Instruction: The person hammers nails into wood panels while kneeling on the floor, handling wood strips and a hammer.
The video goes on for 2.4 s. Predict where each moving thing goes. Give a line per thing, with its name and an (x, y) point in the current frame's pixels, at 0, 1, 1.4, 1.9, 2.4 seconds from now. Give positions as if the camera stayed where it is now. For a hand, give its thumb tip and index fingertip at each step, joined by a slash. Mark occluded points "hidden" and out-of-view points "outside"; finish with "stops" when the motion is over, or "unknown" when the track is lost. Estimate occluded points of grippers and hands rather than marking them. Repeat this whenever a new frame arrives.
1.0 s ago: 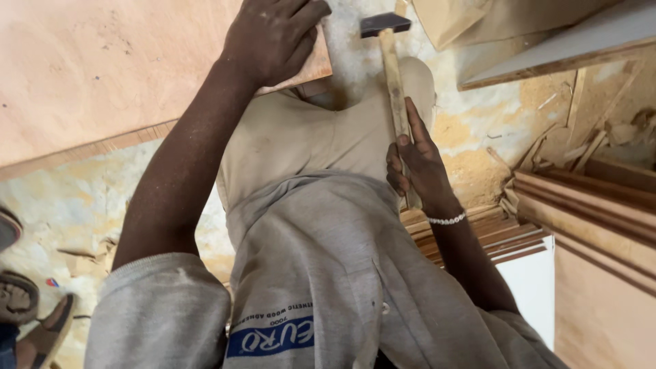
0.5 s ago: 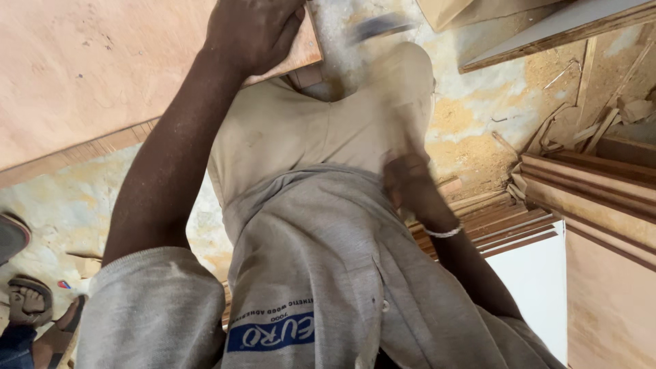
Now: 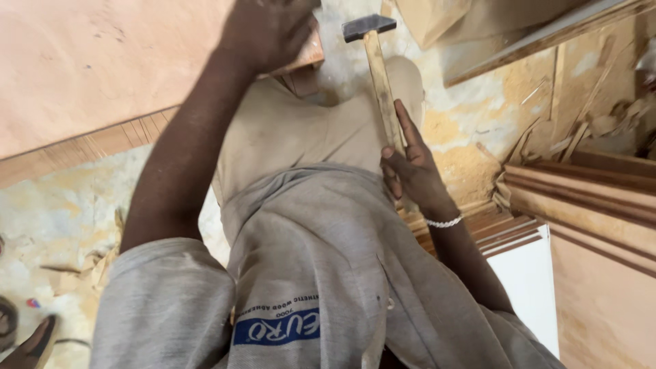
wooden-handled hammer: (382, 90) (205, 69) (190, 77) (267, 45) (244, 38)
right hand: (382, 152)/(397, 105) (176, 112)/(197, 117) (114, 46)/(161, 71) outside/(260, 29) (218, 26)/(234, 35)

